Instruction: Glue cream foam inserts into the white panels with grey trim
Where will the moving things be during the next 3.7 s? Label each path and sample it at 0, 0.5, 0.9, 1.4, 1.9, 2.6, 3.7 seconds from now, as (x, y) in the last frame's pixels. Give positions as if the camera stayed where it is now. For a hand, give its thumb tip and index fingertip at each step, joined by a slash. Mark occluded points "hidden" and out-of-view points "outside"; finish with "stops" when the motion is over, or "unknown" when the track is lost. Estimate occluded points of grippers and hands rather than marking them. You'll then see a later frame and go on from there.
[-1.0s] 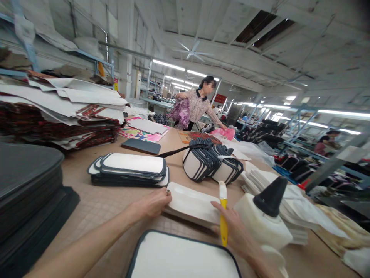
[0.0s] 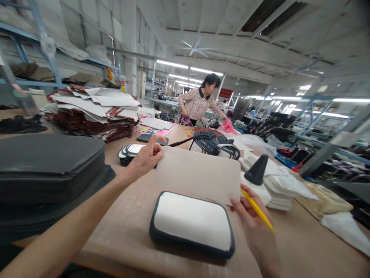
yellow glue brush: (257, 209) (251, 236) (248, 244) (248, 244) (248, 240) (244, 240) (208, 226)
cream foam insert: (198, 176) (196, 213) (195, 216) (194, 217) (192, 213) stops
left hand: (164, 153)/(166, 147) (168, 203)/(173, 196) (165, 204)/(172, 199) (163, 206)/(171, 199) (166, 204)/(172, 198) (165, 202)/(170, 197) (175, 213)/(186, 208)
right hand: (241, 197)/(241, 183) (232, 226)/(241, 215) (230, 232)/(239, 222) (230, 231)/(238, 219) (231, 232)/(236, 218) (230, 236)/(233, 221) (206, 223)/(201, 211)

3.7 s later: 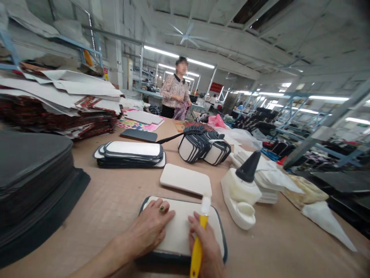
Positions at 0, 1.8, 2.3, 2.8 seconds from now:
white panel with grey trim: (133, 148) (130, 152) (131, 151) (127, 141)
left hand: (160, 227)/(174, 219) (138, 158)/(137, 151) (135, 157)/(135, 153) (133, 144)/(135, 144)

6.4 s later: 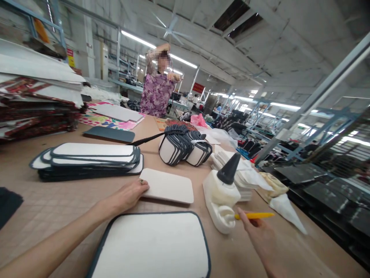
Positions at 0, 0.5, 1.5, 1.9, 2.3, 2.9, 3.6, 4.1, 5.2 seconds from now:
yellow glue brush: (252, 216) (248, 205) (162, 168) (190, 178) (177, 164) (196, 180) (191, 192) (191, 192) (204, 184)
cream foam insert: (166, 186) (166, 186) (166, 186) (166, 186) (166, 186) (166, 186) (164, 186) (165, 187) (165, 167)
left hand: (145, 190)/(147, 197) (132, 195)/(143, 199) (132, 186)/(137, 189) (131, 187)/(136, 190) (139, 191)/(139, 190) (139, 197)/(141, 189) (137, 192)/(136, 191) (136, 194)/(134, 192) (120, 153)/(122, 156)
right hand: (239, 209)/(240, 215) (216, 189)/(217, 190) (154, 170)/(155, 174) (186, 179)/(187, 181) (173, 165)/(174, 170) (191, 181)/(191, 185) (187, 201)/(181, 187) (186, 199)/(181, 190) (197, 182)/(197, 170)

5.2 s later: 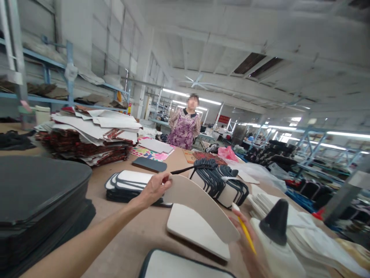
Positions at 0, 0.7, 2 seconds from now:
yellow glue brush: (245, 229) outside outside
cream foam insert: (201, 201) (201, 252) outside
left hand: (169, 182)/(170, 185) (161, 233)/(165, 217) outside
right hand: (237, 225)/(234, 210) outside/(264, 263) outside

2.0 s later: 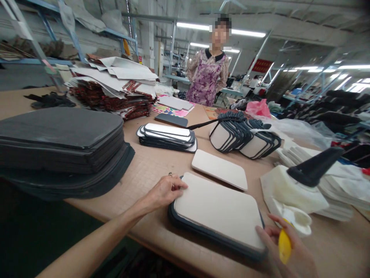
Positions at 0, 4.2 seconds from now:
yellow glue brush: (285, 243) (263, 202)
cream foam insert: (217, 211) (216, 202)
left hand: (182, 192)/(190, 190) (189, 172)/(189, 175)
right hand: (260, 228)/(268, 216) (246, 193)/(249, 190)

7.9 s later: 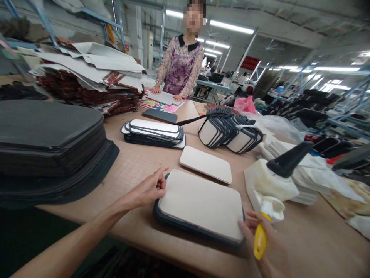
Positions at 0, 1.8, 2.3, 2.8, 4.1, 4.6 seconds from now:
yellow glue brush: (262, 232) hidden hidden (260, 193) outside (352, 233)
cream foam insert: (201, 203) (166, 170) (166, 170) (166, 170) hidden hidden
white panel with grey trim: (155, 127) (152, 126) (152, 127) (200, 124) (193, 198) (193, 198)
left hand: (165, 191)/(171, 170) (160, 131)/(162, 121) (165, 130)/(165, 127) (192, 123)/(204, 113) (169, 177)/(173, 167) (165, 171)/(168, 163)

